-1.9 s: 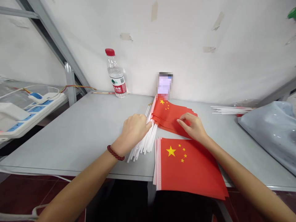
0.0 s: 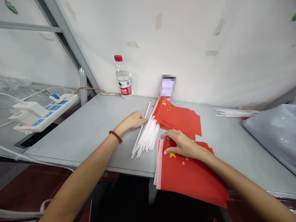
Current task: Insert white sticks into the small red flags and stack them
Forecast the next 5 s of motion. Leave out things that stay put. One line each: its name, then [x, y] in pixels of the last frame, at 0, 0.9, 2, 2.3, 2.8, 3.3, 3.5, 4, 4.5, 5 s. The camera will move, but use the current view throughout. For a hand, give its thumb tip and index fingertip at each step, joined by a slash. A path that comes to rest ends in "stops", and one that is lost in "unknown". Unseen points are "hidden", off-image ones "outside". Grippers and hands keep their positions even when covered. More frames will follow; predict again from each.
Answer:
white stick with gold tip: [141, 128] [143, 106] [150, 109] [148, 108] [154, 111] [149, 106] [152, 107] [153, 104] [155, 109] [155, 109]
small red flag: [190, 166] [189, 166] [185, 160] [187, 159] [191, 158] [196, 171] stops
left hand: [148, 121]/[141, 124] [150, 105]/[147, 108] [157, 108]/[155, 115] [152, 105]/[152, 110] [160, 115]/[159, 118] [156, 107]/[153, 108] [160, 110]/[157, 110] [162, 113]/[159, 108] [164, 113]/[160, 116] [164, 113]/[160, 116]
right hand: [163, 153]/[164, 142] [167, 141]/[171, 145] [172, 134]/[176, 134] [176, 131]/[180, 132] [179, 132]/[182, 132] [168, 147]/[172, 150] [168, 148]/[170, 151] [169, 146]/[168, 148] [171, 146]/[168, 149] [171, 147]/[168, 150]

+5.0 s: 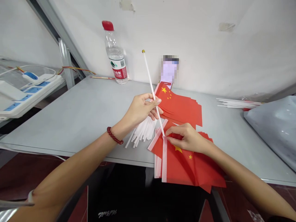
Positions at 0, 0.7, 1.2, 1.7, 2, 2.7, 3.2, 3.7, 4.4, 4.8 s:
white stick with gold tip: [154, 95] [156, 97] [158, 98] [157, 120] [166, 140] [166, 131] [150, 108] [147, 111] hidden hidden
small red flag: [193, 162] [195, 164] [194, 158] [195, 166] [195, 161] [196, 134] [184, 102] [179, 107] stops
white stick with gold tip: hidden hidden hidden hidden hidden hidden hidden [139, 121] [136, 115] [134, 100]
small red flag: [177, 156] [177, 156] [177, 156] [177, 156] [177, 156] [177, 156] [177, 156] [185, 152] [180, 144] [191, 157]
left hand: [164, 100]/[159, 103] [166, 102]/[160, 106] [166, 104]/[164, 109] [150, 88]/[141, 73] [160, 100]/[159, 92] [174, 132]/[168, 137] [155, 109]/[149, 114] [141, 108]/[135, 110] [141, 111]/[137, 115] [143, 97]/[139, 102]
right hand: [170, 137]/[167, 140] [168, 138]/[166, 143] [169, 131]/[170, 137] [169, 141]/[172, 147] [168, 136]/[171, 142] [200, 99]/[197, 104] [200, 99]/[216, 88] [167, 137]/[172, 125] [178, 118]/[175, 122] [168, 130]/[166, 133]

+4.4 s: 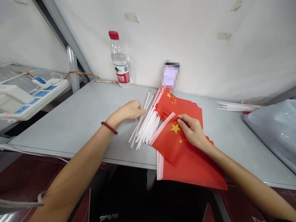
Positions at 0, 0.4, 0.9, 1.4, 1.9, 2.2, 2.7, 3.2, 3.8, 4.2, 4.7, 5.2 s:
white stick with gold tip: [139, 117] [137, 103] [153, 100] [151, 99] [150, 93] [159, 90] [160, 93] [160, 94] [160, 94] [161, 86] [158, 106] [164, 130]
small red flag: [183, 146] [192, 157] [192, 160] [191, 160] [191, 158] [190, 159] [188, 158] [188, 157] [188, 158] [190, 158] [195, 158] [198, 162]
left hand: [143, 114]/[140, 118] [146, 100]/[142, 105] [160, 98]/[156, 107] [159, 98]/[154, 107] [163, 102]/[157, 106] [169, 112]/[164, 118] [170, 111]/[164, 117] [170, 110]/[164, 117] [171, 111]/[165, 117] [171, 112]/[166, 118] [169, 127]/[167, 129] [159, 102]/[157, 106]
right hand: [179, 121]/[176, 124] [170, 132]/[168, 135] [169, 140]/[171, 140] [168, 141]/[167, 141] [168, 138]/[162, 138] [168, 137]/[163, 138] [168, 135]/[163, 136] [169, 135]/[164, 136] [169, 136]/[164, 137] [168, 134]/[168, 139] [168, 135]/[168, 139] [169, 140]/[172, 145]

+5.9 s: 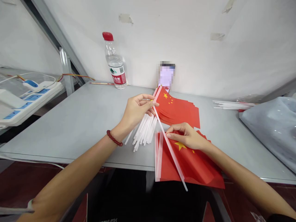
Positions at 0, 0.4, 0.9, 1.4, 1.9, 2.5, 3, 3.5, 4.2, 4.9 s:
white stick with gold tip: [169, 146] [168, 163] [165, 162] [165, 135] [164, 128] [150, 112] [150, 115] [151, 118] hidden hidden
small red flag: [194, 158] [184, 148] [182, 147] [191, 133] [192, 131] [174, 110] [178, 112] stops
white stick with gold tip: [136, 121] [136, 121] [136, 121] [136, 121] [136, 121] [136, 121] [136, 121] [138, 120] [137, 108] [148, 102]
small red flag: hidden [190, 160] [190, 160] [190, 160] [190, 160] [190, 160] [190, 160] [191, 159] [185, 157] [183, 152]
left hand: [156, 102]/[156, 100] [173, 125]/[178, 122] [173, 128]/[172, 112] [160, 134]/[161, 131] [164, 135]/[158, 140] [152, 110]/[149, 116] [153, 113]/[144, 118] [140, 117]/[135, 119] [143, 102]/[133, 105] [153, 99]/[151, 105]
right hand: [168, 136]/[168, 141] [175, 119]/[174, 125] [176, 117]/[176, 123] [193, 102]/[192, 108] [198, 99]/[195, 105] [187, 106]/[193, 100] [165, 147]/[168, 135] [166, 146]/[169, 136] [169, 133]/[166, 134] [173, 124]/[170, 126]

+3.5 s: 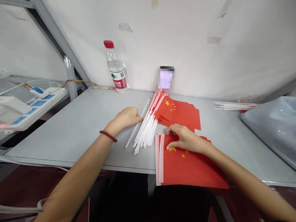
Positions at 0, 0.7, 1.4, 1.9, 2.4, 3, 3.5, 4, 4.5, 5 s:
white stick with gold tip: [138, 122] [136, 111] [146, 105] [146, 104] [145, 101] [148, 102] [152, 105] [155, 108] [157, 109] [156, 105]
small red flag: [191, 161] [185, 159] [183, 154] [187, 159] [186, 162] [188, 165] [187, 166] [189, 168] [189, 169] [187, 172]
left hand: [140, 119]/[136, 121] [143, 105]/[133, 107] [153, 102]/[151, 107] [155, 103]/[153, 105] [153, 99]/[153, 106] [156, 102]/[156, 107] [162, 107]/[158, 111] [163, 109]/[160, 114] [165, 111]/[163, 115] [167, 110]/[163, 114]
right hand: [166, 147]/[169, 137] [169, 134]/[166, 136] [172, 125]/[170, 127] [170, 139]/[167, 141] [168, 141]/[168, 142] [171, 141]/[170, 142] [172, 144]/[170, 147] [171, 147]/[174, 151] [171, 148]/[172, 152] [168, 148]/[169, 154]

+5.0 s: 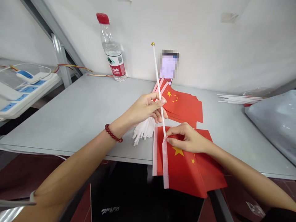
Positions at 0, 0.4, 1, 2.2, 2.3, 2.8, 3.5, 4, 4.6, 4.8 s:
white stick with gold tip: [159, 92] [162, 88] [166, 103] [171, 142] [175, 153] [170, 135] [147, 111] [149, 112] hidden hidden
small red flag: [191, 166] [193, 166] [192, 163] [201, 156] [200, 152] [193, 129] [178, 100] [182, 104] stops
white stick with gold tip: hidden hidden hidden hidden hidden hidden hidden hidden [134, 114] [136, 102]
left hand: [169, 100]/[165, 105] [171, 101]/[167, 105] [174, 119]/[166, 122] [163, 96]/[163, 92] [169, 107]/[172, 99] [176, 133]/[176, 134] [152, 106]/[140, 112] [147, 108]/[141, 115] [137, 106]/[132, 110] [138, 95]/[134, 98]
right hand: [169, 140]/[170, 146] [167, 138]/[174, 146] [168, 135]/[177, 143] [171, 129]/[173, 136] [173, 123]/[174, 130] [199, 97]/[197, 103] [169, 121]/[167, 104] [164, 131]/[160, 111] [165, 129]/[161, 112] [165, 129]/[170, 122]

